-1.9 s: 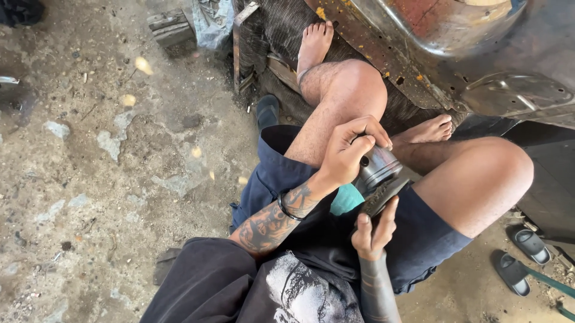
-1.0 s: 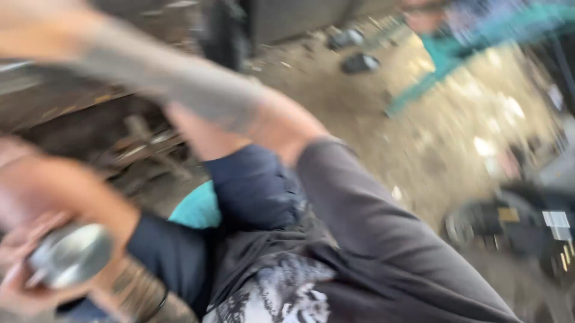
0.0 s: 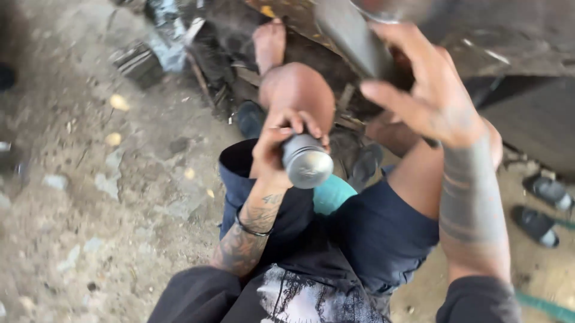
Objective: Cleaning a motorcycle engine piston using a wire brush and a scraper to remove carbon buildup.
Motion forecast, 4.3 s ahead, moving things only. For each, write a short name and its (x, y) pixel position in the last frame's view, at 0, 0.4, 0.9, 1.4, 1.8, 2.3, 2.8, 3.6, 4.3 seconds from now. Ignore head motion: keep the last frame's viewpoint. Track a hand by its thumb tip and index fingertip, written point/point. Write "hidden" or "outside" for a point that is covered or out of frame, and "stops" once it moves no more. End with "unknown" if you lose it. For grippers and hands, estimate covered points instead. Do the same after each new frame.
metal engine piston: (307, 161) (272, 153) (273, 155) (263, 149) (272, 154) (264, 149) (262, 147) (254, 146) (256, 147)
dark-handled wire brush: (373, 58) (318, 118) (318, 111) (312, 129) (321, 100) (313, 120) (298, 146) (311, 125) (314, 118)
left hand: (291, 133)/(301, 133) (247, 131)/(256, 129) (248, 129)/(258, 128) (245, 129)/(255, 126) (244, 130)/(254, 126) (245, 130)/(253, 126) (244, 129)/(253, 126) (232, 129)/(243, 128) (231, 128)/(242, 127)
right hand: (364, 87)/(373, 30) (307, 146)/(278, 123) (308, 144)/(285, 110) (308, 152)/(281, 127) (312, 130)/(286, 107) (305, 148)/(276, 130) (297, 160)/(268, 148) (304, 144)/(278, 130) (302, 146)/(275, 131)

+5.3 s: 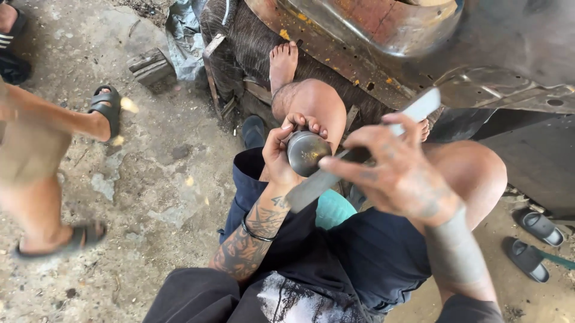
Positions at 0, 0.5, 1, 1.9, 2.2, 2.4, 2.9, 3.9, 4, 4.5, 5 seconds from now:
metal engine piston: (308, 153) (307, 154) (311, 157) (318, 161) (315, 159) (319, 158) (307, 137) (312, 131) (311, 138) (303, 144) (310, 146)
dark-handled wire brush: (361, 153) (378, 138) (391, 126) (378, 136) (367, 138) (404, 103) (450, 84) (462, 94) (455, 95) (387, 154) (391, 156)
left hand: (289, 129)/(300, 128) (289, 129)/(300, 130) (294, 133)/(303, 132) (301, 133)/(309, 133) (301, 132)/(310, 133) (299, 130)/(307, 131) (289, 124)/(300, 116) (285, 129)/(309, 111) (284, 132)/(308, 109) (286, 121)/(300, 118) (293, 125)/(304, 122)
right hand: (356, 161)/(333, 149) (368, 150)/(343, 145) (369, 153)/(349, 138) (359, 152)/(339, 138) (356, 154)/(335, 136) (406, 102)/(367, 98) (455, 82)/(468, 40) (477, 87)/(483, 46) (466, 97)/(470, 52) (369, 171)/(360, 137) (373, 170)/(365, 142)

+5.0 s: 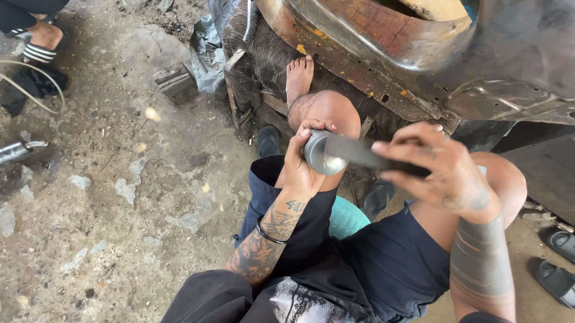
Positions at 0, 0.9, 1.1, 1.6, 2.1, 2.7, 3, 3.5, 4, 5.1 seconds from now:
metal engine piston: (323, 153) (303, 162) (296, 162) (296, 162) (314, 156) (323, 152) stops
dark-handled wire brush: (402, 162) (436, 123) (436, 123) (430, 129) (410, 154) (385, 167) (378, 174) (398, 163) (394, 141) (387, 140)
left hand: (308, 132)/(319, 129) (290, 139)/(304, 140) (282, 136)/(299, 138) (282, 136)/(297, 141) (300, 131)/(310, 131) (307, 126)/(314, 127) (310, 127)/(316, 128) (309, 128)/(316, 131) stops
right hand: (385, 176)/(377, 149) (414, 135)/(429, 104) (415, 134)/(430, 105) (411, 137)/(424, 109) (392, 169)/(396, 135) (372, 174)/(368, 147) (367, 180)/(359, 155) (377, 173)/(380, 143) (374, 164)/(363, 146) (373, 156)/(353, 146)

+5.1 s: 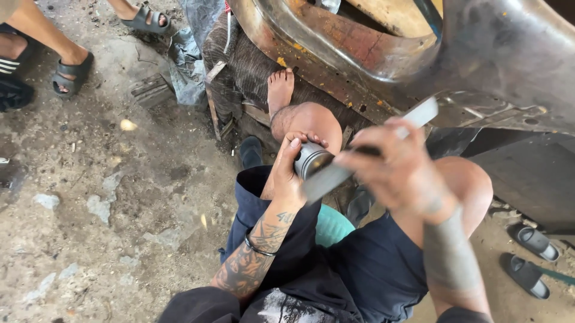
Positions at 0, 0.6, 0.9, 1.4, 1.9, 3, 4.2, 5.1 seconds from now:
dark-handled wire brush: (370, 151) (367, 148) (370, 147) (351, 166) (382, 141) (377, 140) (376, 140) (370, 144)
right hand: (358, 166)/(339, 157) (356, 163)/(336, 157) (358, 162)/(340, 155) (353, 167)/(329, 162) (368, 153)/(350, 145) (356, 160)/(341, 152) (354, 161)/(342, 152) (348, 168)/(339, 155)

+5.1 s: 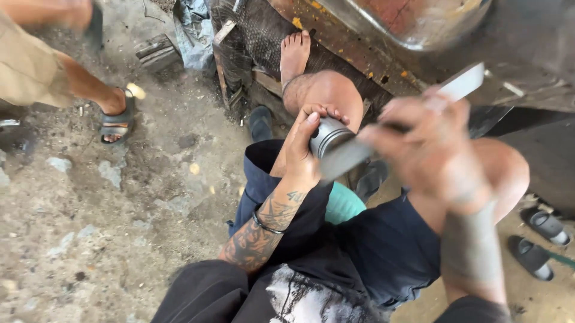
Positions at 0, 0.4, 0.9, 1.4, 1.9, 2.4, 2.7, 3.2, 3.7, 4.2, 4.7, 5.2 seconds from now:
dark-handled wire brush: (401, 123) (418, 113) (398, 123) (371, 143) (410, 113) (385, 138) (386, 136) (387, 138) (423, 111) (398, 128) (392, 135) (413, 123)
right hand: (371, 150)/(364, 135) (396, 129)/(381, 122) (378, 139)/(354, 138) (345, 159)/(354, 143) (382, 136)/(376, 113) (369, 147)/(348, 143) (374, 145)/(349, 141) (385, 149)/(362, 141) (401, 123)/(379, 129) (368, 151)/(373, 133) (359, 150)/(370, 143) (377, 139)/(377, 127)

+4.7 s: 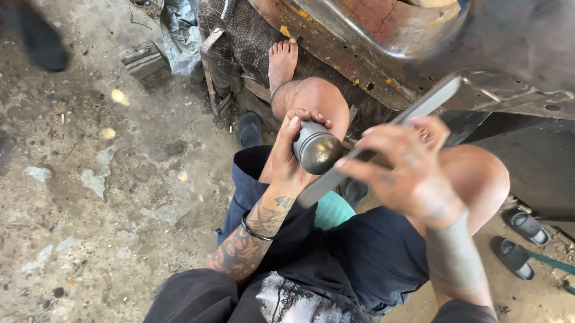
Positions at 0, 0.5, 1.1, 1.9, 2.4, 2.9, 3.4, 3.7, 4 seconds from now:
metal engine piston: (317, 148) (317, 148) (321, 145) (321, 144) (325, 147) (327, 155) (322, 144) stops
dark-handled wire brush: (379, 143) (399, 132) (393, 140) (388, 141) (368, 164) (397, 137) (378, 155) (382, 152) (369, 160)
left hand: (298, 122)/(306, 121) (300, 123)/(309, 123) (304, 124)/(313, 125) (305, 123)/(312, 124) (310, 126)/(317, 127) (310, 124)/(315, 124) stops
right hand: (348, 158)/(358, 151) (364, 147)/(365, 135) (367, 152)/(349, 141) (367, 159)/(349, 141) (359, 168)/(341, 153) (367, 153)/(363, 130) (355, 171)/(344, 152) (359, 166)/(354, 139) (349, 173)/(339, 146)

